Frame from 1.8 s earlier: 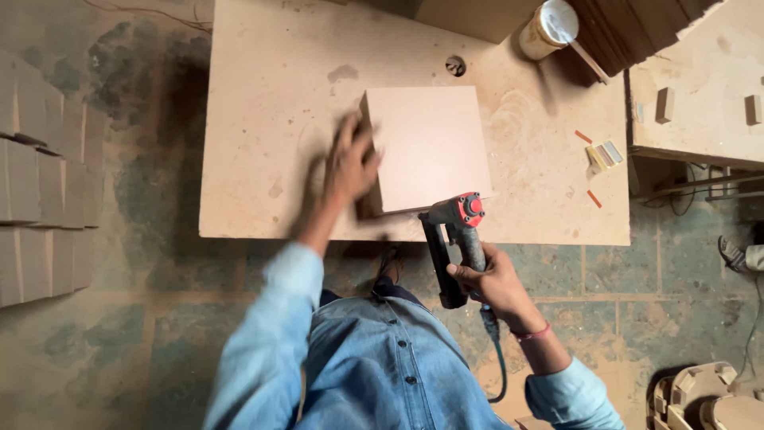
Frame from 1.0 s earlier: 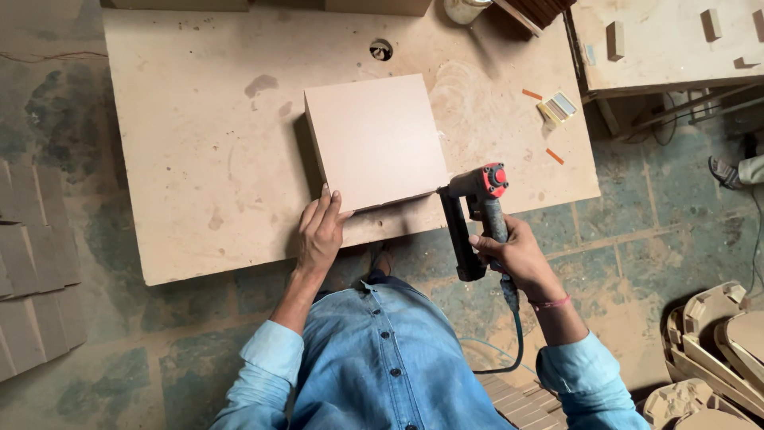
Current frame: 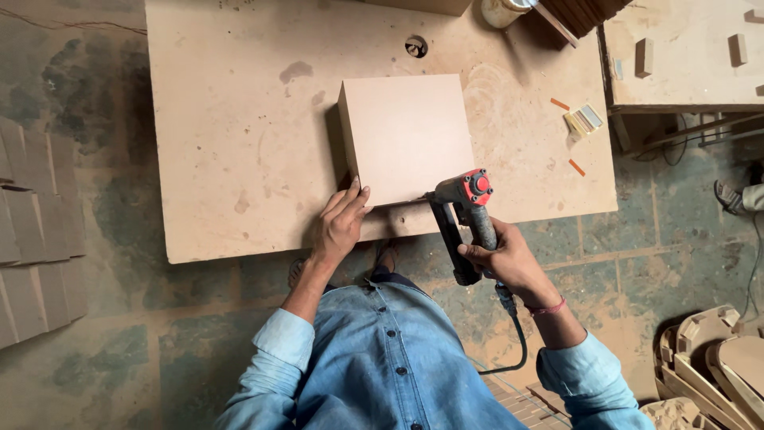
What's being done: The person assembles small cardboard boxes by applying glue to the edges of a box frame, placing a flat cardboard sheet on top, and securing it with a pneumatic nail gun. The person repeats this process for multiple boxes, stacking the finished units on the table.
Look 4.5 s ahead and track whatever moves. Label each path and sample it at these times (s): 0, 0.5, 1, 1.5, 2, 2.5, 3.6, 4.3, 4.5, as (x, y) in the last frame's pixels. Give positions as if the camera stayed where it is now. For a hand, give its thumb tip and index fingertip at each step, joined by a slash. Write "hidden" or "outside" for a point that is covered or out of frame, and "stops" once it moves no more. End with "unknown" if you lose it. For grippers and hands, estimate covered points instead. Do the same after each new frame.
red and grey pneumatic nail gun: (462, 219) (419, 224) (437, 236) (506, 191) (502, 221) (465, 220) (419, 232) (504, 223) (496, 226)
square cardboard box: (406, 141) (407, 139) (407, 141) (416, 126) (412, 140) stops
left hand: (366, 209)/(367, 187) (347, 223)/(370, 189) (360, 165)/(365, 137) (367, 182)/(359, 143) (365, 203)/(367, 182) (363, 202)/(366, 183) (365, 163)/(374, 141) (363, 200)/(363, 183) (365, 200)/(363, 183)
right hand: (459, 249)/(461, 233) (420, 259)/(423, 242) (431, 265)/(444, 266) (485, 212)/(490, 200) (488, 248)/(489, 231) (458, 252)/(465, 244) (416, 265)/(426, 254) (490, 250)/(495, 243) (482, 254)/(490, 251)

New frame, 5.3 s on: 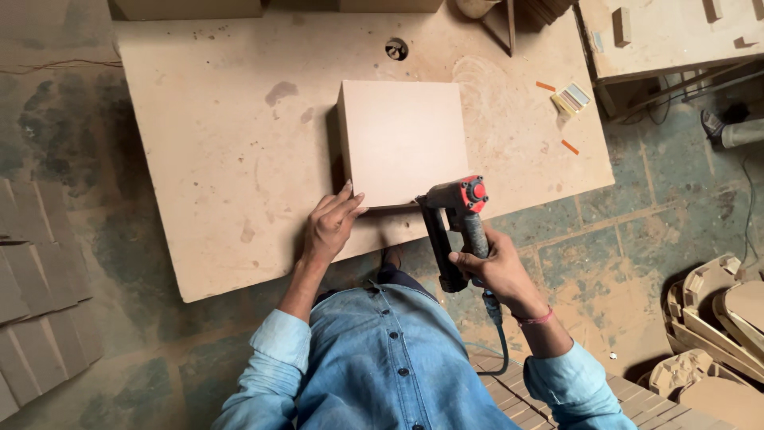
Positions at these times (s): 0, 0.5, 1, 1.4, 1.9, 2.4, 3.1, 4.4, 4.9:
red and grey pneumatic nail gun: (456, 225) (436, 229) (399, 231) (467, 217) (522, 142) (518, 132) stops
square cardboard box: (403, 145) (399, 143) (397, 143) (400, 145) (397, 169) (390, 192) outside outside outside
left hand: (362, 211)/(360, 194) (355, 213)/(361, 195) (337, 229)/(363, 195) (354, 201)/(354, 170) (358, 213)/(329, 195) (366, 250)/(334, 243) outside outside (210, 126)/(174, 107)
right hand: (451, 257)/(453, 235) (432, 260)/(434, 240) (398, 263)/(400, 238) (460, 240)/(467, 236) (524, 143)/(519, 142) (427, 194)/(414, 163) (414, 150)/(404, 148) outside outside

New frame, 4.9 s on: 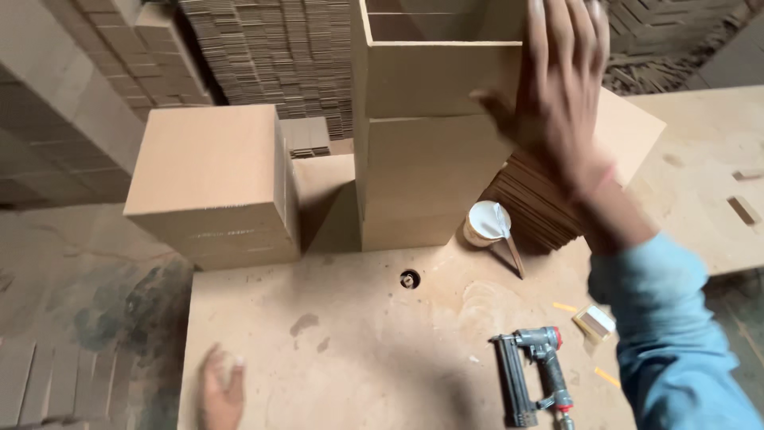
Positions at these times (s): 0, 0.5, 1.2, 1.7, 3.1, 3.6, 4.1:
open square cardboard frame: (448, 42) (457, 129) (376, 385) (384, 389) (365, 385) (367, 387) (374, 392)
wooden glue spreader stick: (510, 242) (507, 237) (502, 231) (523, 222) (469, 361) (462, 349) outside
left hand: (242, 356)/(218, 339) outside/(323, 365) (347, 424)/(332, 388) (344, 417)/(332, 389) (317, 403)/(307, 378) (320, 403)/(310, 380) (327, 426)/(313, 406)
right hand: (489, 82)/(534, 34) (543, 264)/(546, 261) (499, 247)/(516, 224) (526, 231)/(520, 213) (488, 363)/(464, 354) (484, 370)/(462, 352) outside

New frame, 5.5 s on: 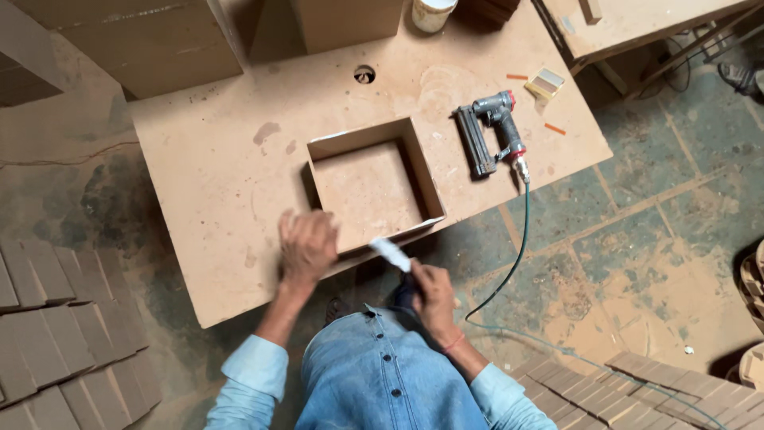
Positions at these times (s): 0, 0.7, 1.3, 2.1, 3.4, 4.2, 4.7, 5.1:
open square cardboard frame: (375, 185) (376, 183) (364, 172) (362, 176) (361, 171) (335, 165) (361, 164) (363, 163)
flat square cardboard sheet: hidden hidden hidden hidden outside (420, 137) (363, 159) (363, 159)
wooden glue spreader stick: (408, 266) (373, 280) (428, 235) (407, 253) outside stops
left hand: (337, 227)/(332, 217) (321, 199)/(324, 188) (367, 229)/(355, 214) (303, 254)/(294, 243) (323, 206)/(296, 199) (410, 239)/(347, 185) (364, 227)/(307, 196) (365, 223)/(306, 196)
right hand: (424, 283)/(415, 257) (386, 289)/(378, 268) (434, 252)/(431, 223) (410, 271)/(407, 245) outside (486, 140)/(487, 127) (413, 158)/(418, 136) (408, 155)/(415, 133)

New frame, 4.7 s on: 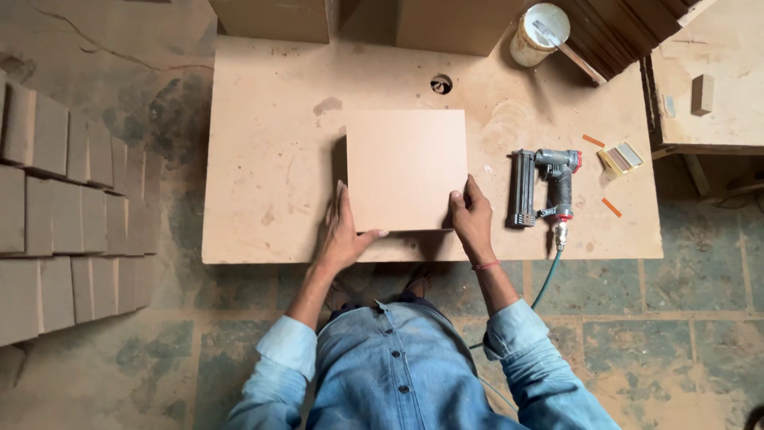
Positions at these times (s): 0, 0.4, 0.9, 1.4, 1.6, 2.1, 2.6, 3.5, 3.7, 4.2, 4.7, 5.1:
red and grey pneumatic nail gun: (544, 185) (544, 185) (544, 185) (544, 185) (544, 185) (543, 185) (520, 238) (475, 256) (451, 254) (418, 256) (388, 256) (388, 259)
left hand: (382, 232)/(342, 184) (384, 230)/(341, 183) (373, 231)/(354, 201) (369, 233)/(351, 202) (368, 233)/(349, 204) (366, 234)/(349, 204) (373, 234)/(357, 205) (376, 233)/(360, 204) (373, 232)/(362, 203) (362, 230)/(362, 202) (353, 229)/(360, 205) (342, 229)/(357, 206)
right hand: (453, 188)/(467, 169) (450, 183)/(465, 164) (464, 228)/(470, 213) (462, 230)/(467, 215) (467, 232)/(470, 214) (544, 190)/(562, 190) (513, 261)/(516, 242) (467, 286)/(473, 271) (445, 285)/(452, 270) (411, 287)/(419, 271) (380, 287)/(388, 265) (382, 290)/(391, 276)

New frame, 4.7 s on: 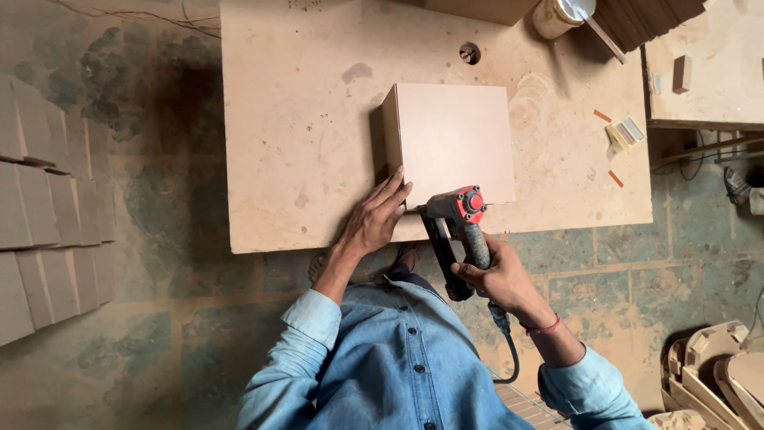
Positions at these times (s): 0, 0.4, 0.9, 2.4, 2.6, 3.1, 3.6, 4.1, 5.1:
red and grey pneumatic nail gun: (455, 235) (454, 238) (484, 244) (508, 242) (531, 246) (512, 254) (507, 256) (468, 240) (420, 216)
left hand: (401, 208)/(410, 183) (390, 209)/(408, 184) (393, 120)/(418, 78) (387, 172)/(376, 149) (395, 192)/(370, 156) (400, 191)/(375, 161) (401, 192)/(375, 162) (395, 188)/(379, 161) (374, 173)/(391, 156)
right hand: (453, 267)/(454, 244) (452, 269)/(456, 254) (475, 271)/(483, 270) (492, 264)/(503, 266) (515, 270)/(524, 270) (496, 282)/(506, 283) (492, 281)/(498, 279) (457, 269)/(461, 253) (416, 250)/(421, 231)

